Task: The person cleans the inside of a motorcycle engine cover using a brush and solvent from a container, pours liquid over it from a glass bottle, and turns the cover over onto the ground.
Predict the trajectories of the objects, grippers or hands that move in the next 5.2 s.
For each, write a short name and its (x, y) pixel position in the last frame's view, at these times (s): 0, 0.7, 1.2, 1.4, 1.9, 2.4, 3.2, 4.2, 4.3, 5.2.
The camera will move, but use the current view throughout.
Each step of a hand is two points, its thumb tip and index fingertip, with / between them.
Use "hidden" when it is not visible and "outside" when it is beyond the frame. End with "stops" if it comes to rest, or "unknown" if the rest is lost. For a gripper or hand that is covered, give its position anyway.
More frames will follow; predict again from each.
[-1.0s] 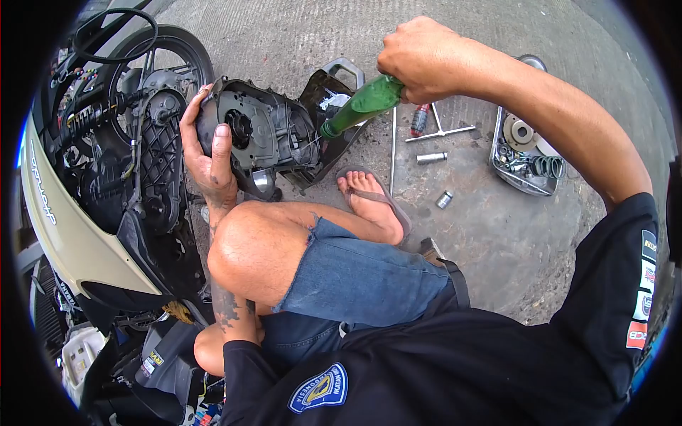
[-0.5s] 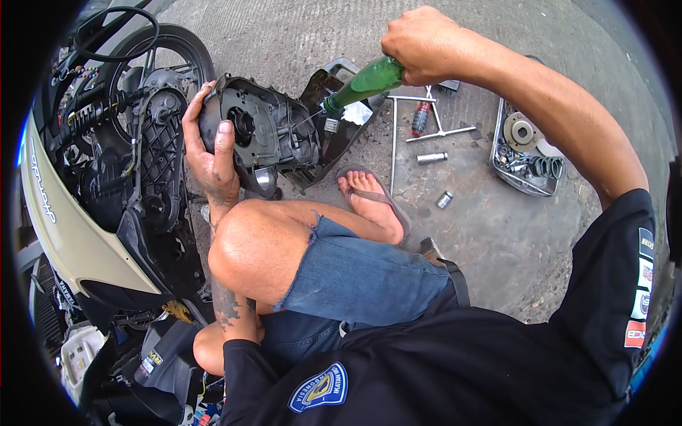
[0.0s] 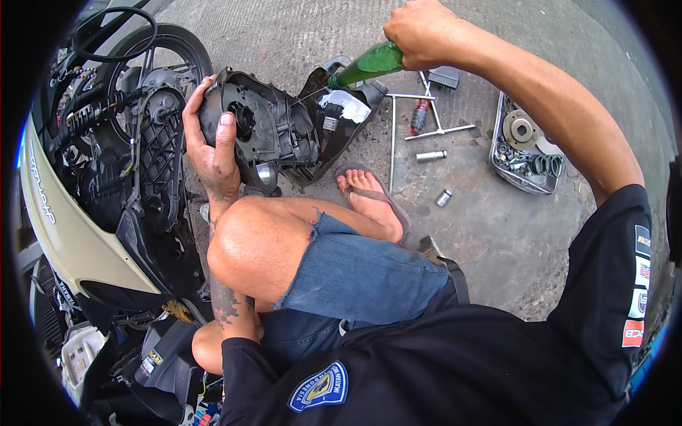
green bottle: (373, 63) (386, 71) (388, 72) (389, 77) (377, 77) (386, 87) (372, 97) (358, 95) (359, 90) (366, 62)
left hand: (228, 113)/(209, 81) (231, 110)/(211, 80) (231, 113)/(210, 82) (228, 115)/(209, 83) (228, 115)/(209, 83) (195, 132)/(182, 100) (193, 131)/(183, 98) (198, 126)/(186, 95) (198, 126)/(186, 95) (229, 100)/(212, 73)
right hand: (409, 52)/(416, 45) (417, 59)/(421, 51) (422, 60)/(425, 52) (428, 62)/(425, 52) (403, 63)/(410, 52) (417, 76)/(415, 63) (405, 84)/(410, 71) (405, 82)/(406, 66) (405, 78)/(407, 62) unknown

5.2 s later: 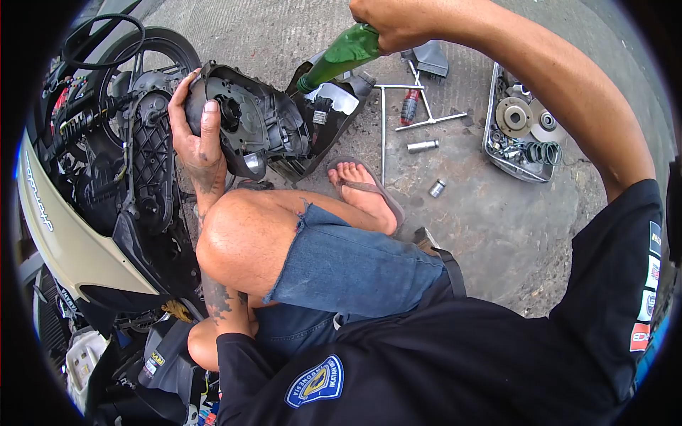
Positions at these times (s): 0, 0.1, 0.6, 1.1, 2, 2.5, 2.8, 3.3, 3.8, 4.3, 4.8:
black motorcycle engine cover: (249, 117) (250, 117) (252, 113) (249, 122) (240, 120) (221, 123) (226, 123) (222, 111) (226, 132) (241, 125) (273, 92)
green bottle: (346, 53) (347, 50) (363, 54) (364, 86) (378, 77) (502, 188) (513, 219) (518, 214) hidden hidden hidden
left hand: (211, 100)/(194, 74) (211, 99)/(195, 74) (214, 92)/(198, 67) (205, 110)/(188, 82) (205, 103)/(188, 78) (214, 91)/(192, 70) (223, 90)/(199, 66) (228, 89)/(196, 67) (221, 79)/(197, 63) (242, 134)/(238, 124) (244, 103)/(236, 97)

